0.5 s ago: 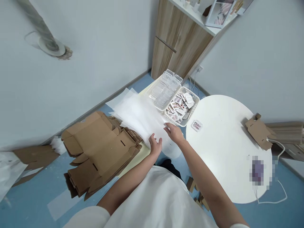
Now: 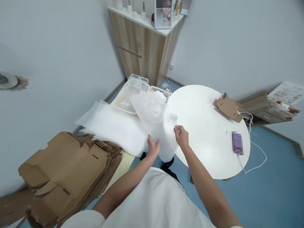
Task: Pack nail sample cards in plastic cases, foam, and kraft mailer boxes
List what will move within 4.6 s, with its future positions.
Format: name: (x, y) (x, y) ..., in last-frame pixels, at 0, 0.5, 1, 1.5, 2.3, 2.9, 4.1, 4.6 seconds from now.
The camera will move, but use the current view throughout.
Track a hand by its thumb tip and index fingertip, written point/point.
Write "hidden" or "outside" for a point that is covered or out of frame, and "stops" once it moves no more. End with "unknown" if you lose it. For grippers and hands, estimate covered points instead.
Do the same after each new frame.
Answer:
small clear plastic case with nail sample card: (173, 118) (173, 118) (173, 118) (173, 118) (173, 118) (172, 119) (199, 147) (195, 149)
thin white foam sheet: (156, 120) (192, 139) (194, 137) (196, 141) (191, 144) (188, 138) stops
left hand: (159, 140)/(149, 135) (189, 152)/(183, 142) (195, 146)/(189, 137) (198, 150)/(197, 141) (196, 153)/(195, 144) (171, 123)/(167, 117) (201, 154)/(201, 149) (197, 164)/(197, 157)
right hand: (176, 129)/(175, 128) (215, 147)/(213, 146) (219, 146)/(221, 141) (219, 158)/(220, 152) (212, 158)/(210, 153) (180, 125)/(179, 121) (210, 160)/(208, 153) (204, 162)/(202, 163)

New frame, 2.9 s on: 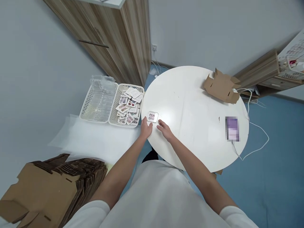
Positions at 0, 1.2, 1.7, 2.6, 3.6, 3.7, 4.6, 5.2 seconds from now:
small clear plastic case with nail sample card: (152, 117) (188, 141) (186, 143) (186, 143) (185, 147) (185, 147) (184, 146) (183, 145)
thin white foam sheet: (180, 130) (180, 130) (180, 129) (184, 132) (183, 134) (183, 134) (180, 138) (180, 136)
left hand: (151, 124)/(146, 117) (187, 151)/(188, 146) (184, 162)/(184, 155) (179, 158)/(180, 157) (184, 161)/(187, 155) (184, 161)/(187, 155) (182, 152)/(183, 147) (179, 147)/(182, 142)
right hand: (158, 126)/(159, 120) (198, 157)/(196, 149) (193, 158)/(191, 159) (203, 166)/(198, 163) (190, 163)/(191, 157) (191, 162)/(191, 157) (195, 153)/(193, 148) (198, 151)/(195, 146)

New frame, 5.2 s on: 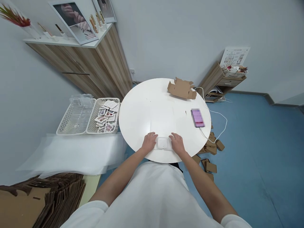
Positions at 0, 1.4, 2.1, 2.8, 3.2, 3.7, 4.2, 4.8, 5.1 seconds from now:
thin white foam sheet: (162, 138) (162, 137) (161, 144) (160, 139) (164, 139) (162, 139) (161, 137) (158, 136) (157, 137)
left hand: (155, 142)/(157, 137) (152, 139)/(151, 133) (157, 158)/(159, 150) (153, 138)/(151, 136) (154, 142)/(154, 136) (157, 147)/(160, 143) (161, 146)/(164, 141) (159, 151)/(158, 142) (154, 143)/(145, 140)
right hand: (172, 142)/(169, 138) (175, 140)/(175, 134) (165, 158)/(164, 151) (169, 139)/(169, 138) (173, 143)/(177, 137) (171, 140)/(171, 139) (168, 140)/(168, 137) (167, 145)/(164, 135) (164, 145)/(162, 136)

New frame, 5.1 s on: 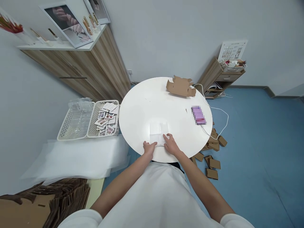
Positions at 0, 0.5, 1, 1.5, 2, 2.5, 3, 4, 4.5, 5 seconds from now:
thin white foam sheet: (159, 137) (159, 134) (160, 134) (159, 134) (161, 142) (161, 135) (161, 134) (160, 134) (139, 124) (128, 115)
left hand: (156, 143)/(147, 141) (157, 143)/(156, 144) (163, 151)/(165, 147) (161, 145)/(162, 136) (161, 146)/(162, 139) (156, 138)/(156, 135) (157, 137)/(160, 134) (156, 136)/(155, 135) (136, 128)/(135, 123) (127, 123)/(124, 117)
right hand: (166, 145)/(164, 135) (163, 146)/(161, 136) (161, 139)/(161, 137) (164, 142)/(161, 135) (164, 151)/(159, 141) (162, 133)/(163, 131) (164, 141)/(160, 136) (166, 139)/(166, 136) (142, 129)/(144, 125) (130, 121)/(132, 116)

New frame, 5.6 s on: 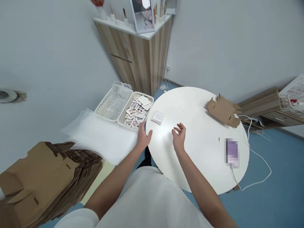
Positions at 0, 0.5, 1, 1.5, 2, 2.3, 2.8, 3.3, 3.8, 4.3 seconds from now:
brown kraft mailer box blank: (38, 181) (38, 181) (38, 181) (46, 178) (45, 172) (43, 178) outside (38, 191) (70, 179) (162, 142)
left hand: (152, 131)/(146, 121) (121, 161)/(113, 153) (70, 200)/(59, 191) (65, 208)/(50, 198) (43, 205)/(54, 196) (36, 206)/(48, 201) outside outside outside/(71, 212) (138, 170)/(128, 156)
right hand: (174, 130)/(180, 123) (152, 147)/(152, 141) (83, 172)/(82, 162) (67, 164)/(67, 162) (55, 162)/(60, 158) (52, 203)/(61, 194) unknown

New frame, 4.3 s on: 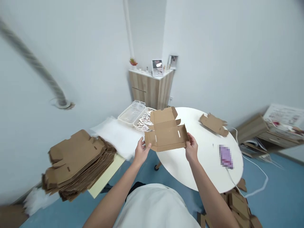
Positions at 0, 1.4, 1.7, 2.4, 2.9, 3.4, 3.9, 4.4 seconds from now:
brown kraft mailer box blank: (166, 131) (188, 151) (188, 151) (188, 149) (185, 149) (183, 149) stops
left hand: (149, 145)/(143, 137) (179, 164)/(182, 157) (177, 158)/(181, 156) (182, 157)/(185, 143) (176, 156)/(174, 140) (170, 147)/(170, 145) (174, 149)/(172, 147) (171, 148)/(171, 148)
right hand: (187, 141)/(188, 134) (205, 157)/(211, 157) (201, 146)/(202, 146) (199, 148)/(202, 144) (189, 165)/(191, 149) (185, 165)/(189, 150) (182, 165)/(186, 150) (182, 168)/(186, 150)

